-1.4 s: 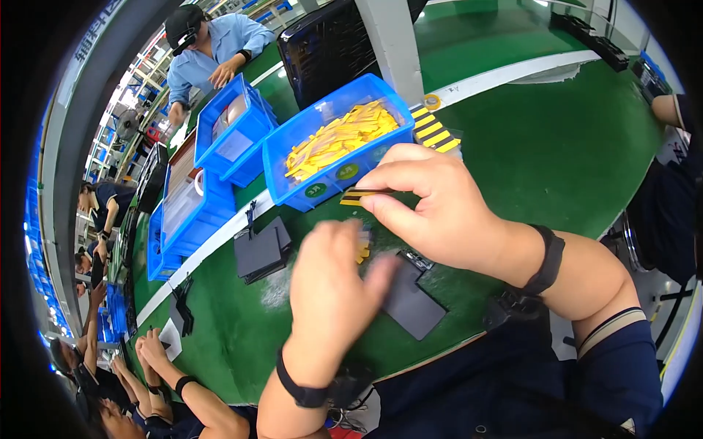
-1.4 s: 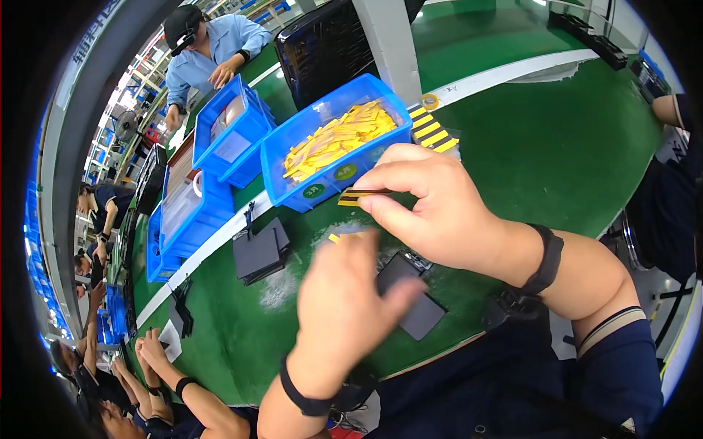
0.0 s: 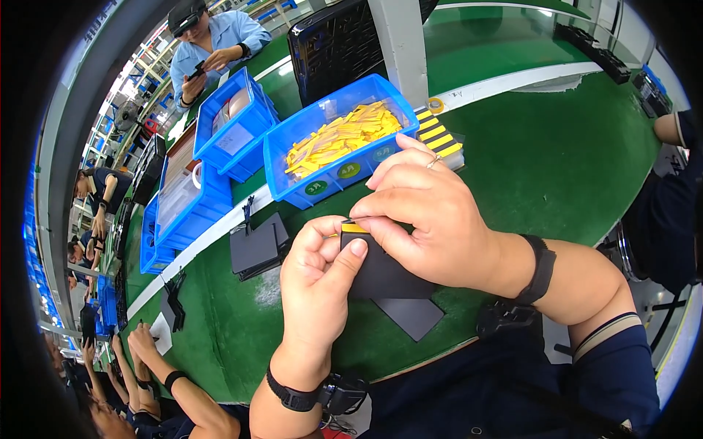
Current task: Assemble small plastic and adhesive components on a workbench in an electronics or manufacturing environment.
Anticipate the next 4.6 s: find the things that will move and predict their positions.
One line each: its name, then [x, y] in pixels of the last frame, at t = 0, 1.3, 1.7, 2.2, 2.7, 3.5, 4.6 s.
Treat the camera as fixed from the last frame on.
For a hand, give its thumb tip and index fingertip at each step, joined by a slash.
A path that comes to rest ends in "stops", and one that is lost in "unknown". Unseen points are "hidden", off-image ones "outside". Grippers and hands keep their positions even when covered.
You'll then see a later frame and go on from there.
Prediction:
small sheet of yellow and black adhesive strips: [357, 224] [351, 228] [349, 225] [362, 192] [356, 206] [357, 206] [369, 206]
right hand: [373, 220]/[365, 216] [370, 231]/[369, 224] [376, 222]/[363, 212] [379, 204]/[371, 189] [377, 207]/[378, 200] [381, 202]/[381, 197] [371, 220]/[379, 214]

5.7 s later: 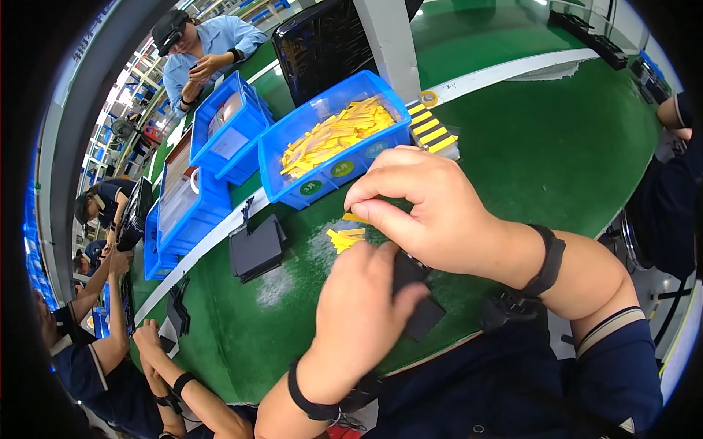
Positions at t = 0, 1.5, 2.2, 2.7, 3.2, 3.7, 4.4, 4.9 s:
black L-shaped plate with ribbon cable: [417, 302] [375, 266] [366, 257] [366, 260] [363, 252] [249, 250] stops
small sheet of yellow and black adhesive strips: [358, 216] [354, 227] [334, 222] [331, 222] [343, 223] hidden hidden hidden
left hand: [413, 289]/[393, 253] [346, 244]/[338, 218] [350, 246]/[332, 211] [349, 244]/[332, 210] [348, 241]/[333, 216] [267, 216]/[221, 205] [286, 229]/[273, 205] [340, 252]/[342, 234]
right hand: [365, 208]/[358, 201] [373, 200]/[374, 195] [366, 224]/[360, 213] [370, 225]/[355, 213] [368, 218]/[373, 215] [369, 232]/[373, 225] [363, 233]/[369, 229] [365, 235]/[369, 219]

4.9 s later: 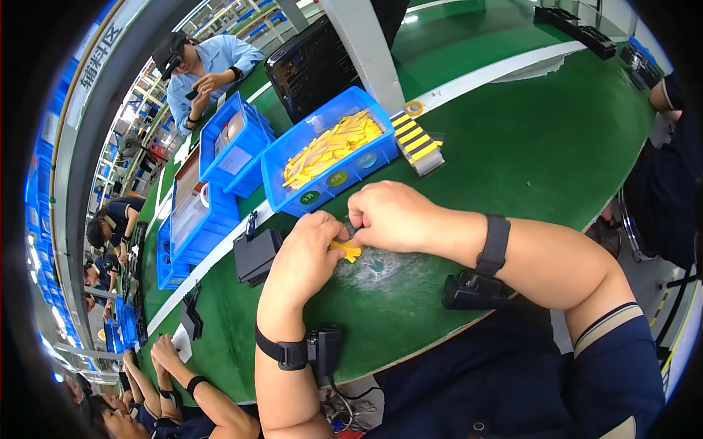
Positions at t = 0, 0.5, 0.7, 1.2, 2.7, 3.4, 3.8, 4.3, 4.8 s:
small pile of yellow backing scraps: [347, 250] [349, 248] [337, 260] hidden hidden hidden hidden hidden hidden
stack of black plates with ribbon cables: hidden [640, 75] [640, 75] [640, 75] [550, 144] [384, 282] [391, 281] [381, 263] [383, 259]
left hand: [339, 254]/[340, 238] [332, 258]/[330, 244] [324, 262]/[319, 251] [320, 273]/[311, 267] [386, 238]/[383, 191] [395, 288]/[368, 231] [397, 240]/[395, 229] [391, 230]/[392, 225] [389, 227]/[392, 226]
right hand: [362, 238]/[364, 223] [442, 142]/[450, 134] [490, 106]/[496, 103] [589, 73]/[591, 73] [564, 187]/[548, 148] [405, 260]/[398, 241] [405, 268]/[412, 258] [389, 190]/[384, 181] [385, 195]/[386, 196]

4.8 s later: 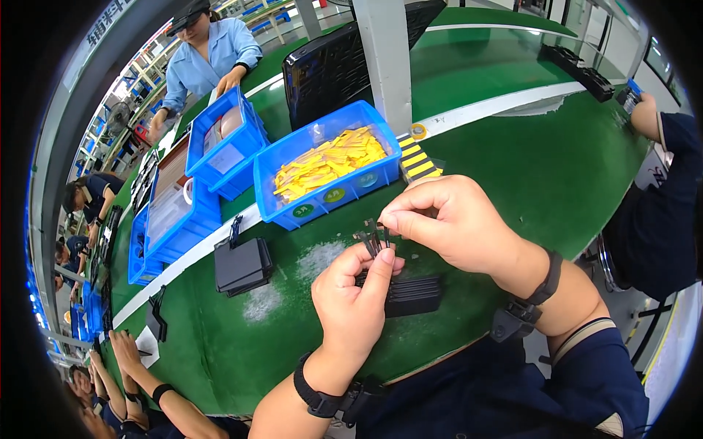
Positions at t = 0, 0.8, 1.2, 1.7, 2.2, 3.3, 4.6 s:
right hand: [391, 220]/[388, 221] [396, 218]/[387, 206] [388, 221]/[381, 217] [391, 217]/[385, 215] [386, 228]/[385, 224] [394, 217]/[386, 212] [390, 227]/[384, 219]

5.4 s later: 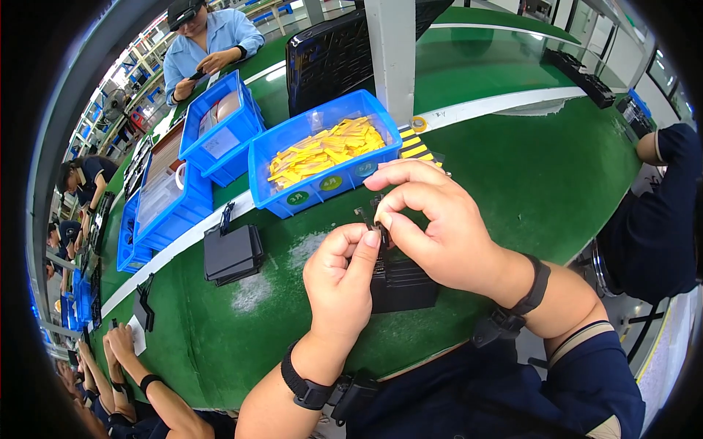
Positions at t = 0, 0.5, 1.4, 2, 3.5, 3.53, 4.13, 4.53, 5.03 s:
stack of black plates with ribbon cables: [400, 285] [400, 285] [403, 289] [384, 316] [384, 328] stops
sheet of yellow and black adhesive strips: hidden hidden hidden [411, 154] [361, 182] [360, 185] [362, 244] stops
black L-shaped plate with ribbon cable: hidden hidden hidden hidden [369, 311] [369, 311] [360, 289] [363, 288] [368, 289]
left hand: [374, 235]/[376, 233] [380, 236]/[386, 235] [381, 251]/[361, 210] [378, 299]/[370, 245] [322, 251]/[313, 239] [326, 253]/[314, 236] [341, 260]/[331, 239] [340, 259]/[333, 237] [349, 263]/[340, 236]
right hand: [390, 218]/[387, 217] [391, 211]/[380, 202] [391, 204]/[384, 202] [411, 161]/[427, 150] [353, 192]/[360, 198] [355, 192]/[361, 195] [355, 243]/[343, 229] [350, 255]/[345, 228] [351, 250]/[351, 227]

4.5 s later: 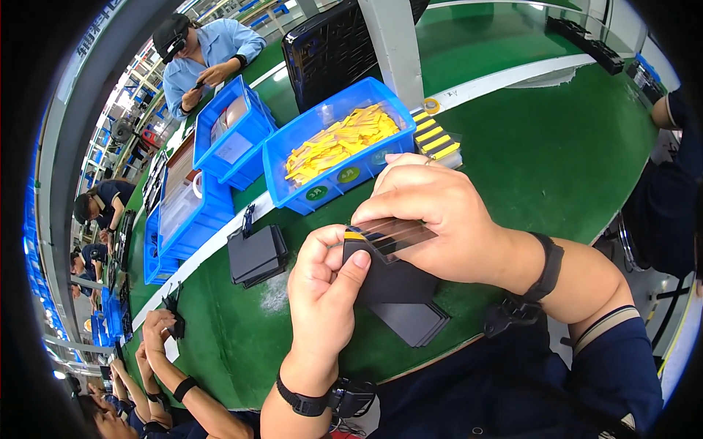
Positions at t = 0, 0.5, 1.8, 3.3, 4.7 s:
sheet of yellow and black adhesive strips: [390, 236] [386, 232] [377, 257] [369, 214] [385, 224]
black L-shaped plate with ribbon cable: [390, 279] [395, 279] [381, 275] [252, 252] [252, 252]
black L-shaped plate with ribbon cable: [411, 318] [411, 318] [411, 318] [411, 318] [391, 281]
left hand: [363, 251]/[354, 230] [372, 255]/[361, 227] [350, 254]/[337, 219] [347, 241]/[348, 228] [368, 254]/[360, 231]
right hand: [372, 246]/[365, 219] [374, 241]/[371, 218] [378, 240]/[365, 221] [372, 215]/[367, 201] [376, 233]/[372, 219]

